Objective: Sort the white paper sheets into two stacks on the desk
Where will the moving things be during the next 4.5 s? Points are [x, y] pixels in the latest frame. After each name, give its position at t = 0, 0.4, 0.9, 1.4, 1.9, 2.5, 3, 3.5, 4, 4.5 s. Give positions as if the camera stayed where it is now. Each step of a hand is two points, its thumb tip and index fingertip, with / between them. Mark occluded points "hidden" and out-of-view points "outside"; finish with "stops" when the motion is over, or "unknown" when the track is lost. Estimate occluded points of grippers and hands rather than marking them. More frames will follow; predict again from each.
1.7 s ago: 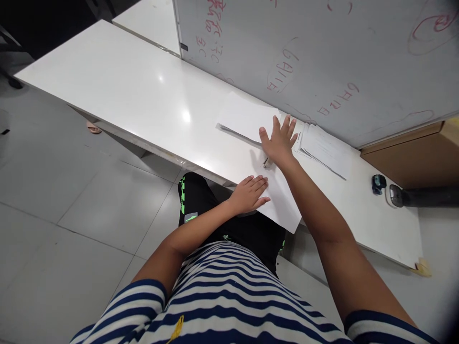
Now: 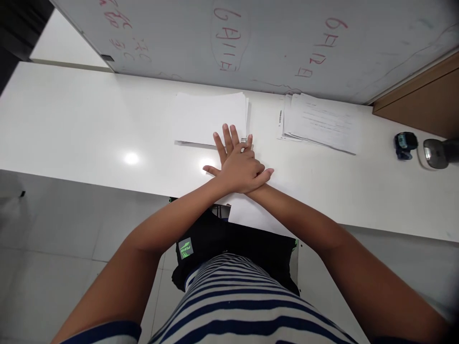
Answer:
stapled white paper sheets: [262, 210] [262, 210] [262, 210] [262, 210] [266, 208] [279, 211] [285, 228] [293, 221] [290, 204] [336, 157]
left hand: [272, 169]/[259, 176] [272, 169]/[259, 175] [270, 169]/[259, 174] [220, 159]/[232, 166] [242, 232]/[246, 209] [230, 221]/[246, 210] [235, 233]/[255, 225] [244, 216]/[229, 187] [265, 216]/[266, 205] [200, 165]/[214, 174]
right hand: [206, 166]/[213, 133] [205, 168]/[212, 134] [205, 168]/[211, 136] [216, 145]/[216, 136] [271, 186]/[265, 174] [310, 240]/[325, 225] [310, 239]/[303, 225] [323, 231]/[314, 213] [289, 213]/[284, 205] [359, 171]/[353, 167]

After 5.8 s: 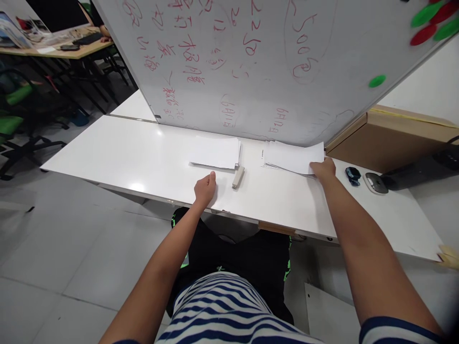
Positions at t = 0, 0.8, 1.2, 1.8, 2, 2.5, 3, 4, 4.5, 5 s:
small bunch of white paper sheets: hidden hidden [214, 152] [207, 158] [205, 163] [217, 185] [237, 217] [238, 220] [239, 222] [233, 223]
left hand: [213, 172]/[214, 187] [212, 173]/[215, 187] [212, 174]/[214, 187] [206, 175]/[212, 175] [210, 175]/[214, 177] [201, 187]/[204, 183] [218, 220]/[224, 217] [224, 217]/[226, 212] [225, 219]/[228, 215] [223, 228]/[221, 217]
right hand: [310, 165]/[320, 158] [226, 171]/[224, 161] [222, 169]/[220, 164] [224, 171]/[218, 164] [223, 177]/[218, 174] [236, 196]/[242, 183] [259, 207]/[256, 205] [260, 214]/[252, 213] [249, 222]/[246, 214] [247, 227]/[247, 216]

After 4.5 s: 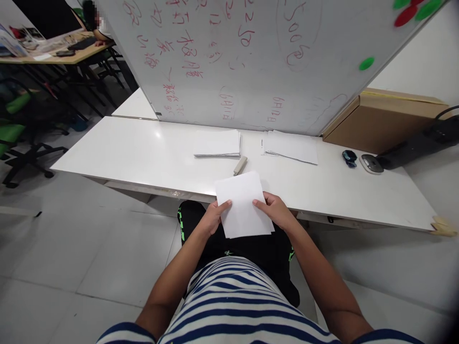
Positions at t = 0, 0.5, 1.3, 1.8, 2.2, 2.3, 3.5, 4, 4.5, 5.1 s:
small bunch of white paper sheets: [244, 204] [238, 203] [213, 204] [198, 216] [194, 214] [194, 214] [199, 201] [199, 199] [198, 192] [196, 192]
white paper sheet: hidden hidden hidden hidden hidden hidden [213, 147] [214, 166] [198, 116] [211, 147]
left hand: [231, 202]/[233, 200] [230, 206]/[227, 200] [204, 201]/[204, 198] [193, 213]/[193, 211] [190, 212]/[190, 211] [190, 211]/[190, 210] [194, 203]/[195, 201] [196, 200]/[202, 194] [194, 199]/[200, 193] [192, 199]/[197, 193]
right hand: [253, 202]/[250, 197] [252, 205]/[251, 197] [234, 177]/[231, 171] [216, 157]/[216, 149] [217, 159]/[218, 158] [218, 158]/[219, 159] [212, 151]/[217, 155] [219, 177]/[214, 174] [214, 117]/[211, 113] [219, 148]/[218, 143]

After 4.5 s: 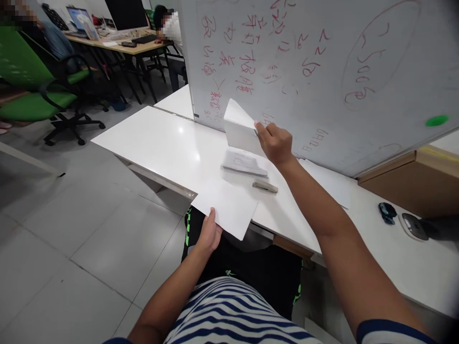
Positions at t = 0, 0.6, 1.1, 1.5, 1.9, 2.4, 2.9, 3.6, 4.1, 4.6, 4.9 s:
small bunch of white paper sheets: [226, 204] [223, 203] [226, 205] [227, 207] [234, 203] [292, 251] stops
white paper sheet: [242, 128] [242, 159] [245, 158] [245, 158] [246, 157] [248, 144] [293, 151] [304, 179] [322, 194] [294, 174] [284, 174]
white paper sheet: hidden hidden hidden hidden hidden hidden hidden hidden [366, 216] [348, 200] [322, 198]
left hand: [214, 207]/[220, 202] [211, 206]/[217, 201] [212, 207]/[217, 202] [215, 207]/[220, 202] [225, 195]/[211, 188] [255, 167]/[246, 160] [289, 170]/[300, 165] [299, 195]/[286, 183] [292, 197]/[284, 202] [269, 183]/[262, 192] [257, 180]/[253, 185]
right hand: [259, 133]/[256, 128] [250, 163]/[249, 157] [260, 172]/[260, 160] [259, 173]/[258, 169] [260, 170]/[258, 168] [268, 157]/[263, 155] [301, 175]/[307, 154] [267, 220]/[278, 184] [337, 228]/[291, 192] [316, 209]/[311, 195] [313, 216]/[310, 199]

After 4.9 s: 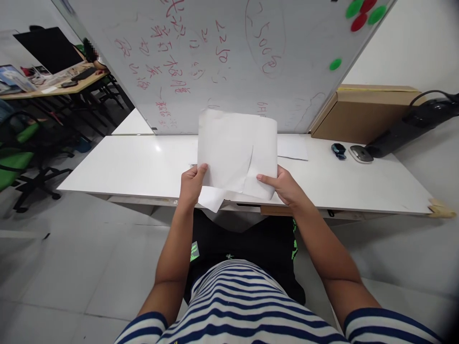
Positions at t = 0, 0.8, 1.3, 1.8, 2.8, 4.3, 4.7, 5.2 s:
small bunch of white paper sheets: [212, 199] [212, 199] [212, 199] [212, 199] [188, 202] [225, 219] [240, 177] [242, 165]
white paper sheet: [226, 151] [222, 154] [204, 152] [213, 149] stops
white paper sheet: [263, 159] [261, 158] [270, 159] [266, 175] [198, 181] hidden hidden hidden
left hand: [206, 164]/[209, 170] [205, 167]/[207, 175] [192, 164]/[194, 171] [199, 145]/[200, 153] [197, 201]/[201, 215] [219, 232]/[221, 228] [222, 198]/[221, 192] [233, 179]/[231, 175]
right hand: [258, 176]/[259, 164] [258, 175]/[261, 163] [267, 175]/[270, 164] [264, 186]/[267, 176] [205, 194]/[209, 174] [238, 220]/[235, 218] [250, 194]/[247, 189] [250, 178]/[249, 178]

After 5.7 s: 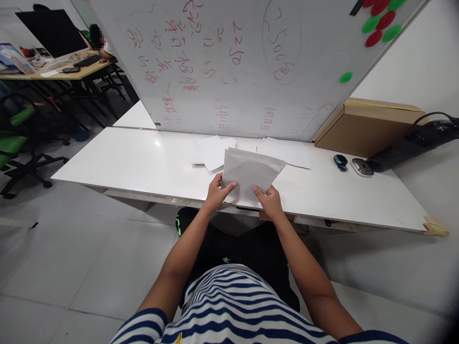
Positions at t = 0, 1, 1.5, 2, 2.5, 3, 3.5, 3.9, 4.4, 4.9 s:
small beige stapler: [235, 172] [235, 172] [235, 172] [235, 172] [235, 172] [235, 172] [232, 177] [229, 179] stops
small bunch of white paper sheets: [251, 175] [250, 183] [245, 180] [247, 186] [249, 183] [220, 215] [233, 211] stops
left hand: [236, 183]/[230, 174] [239, 186]/[238, 182] [236, 185]/[235, 178] [238, 189]/[239, 183] [239, 188]/[239, 184] [220, 215]/[218, 214] [228, 213]/[231, 212] [228, 213]/[232, 212] stops
right hand: [254, 186]/[256, 181] [255, 185]/[254, 183] [251, 187]/[250, 180] [248, 191]/[245, 182] [248, 187]/[247, 180] [239, 173]/[244, 164] [223, 173]/[235, 165] [220, 170]/[234, 168] [218, 156]/[230, 152] [204, 157]/[210, 146]

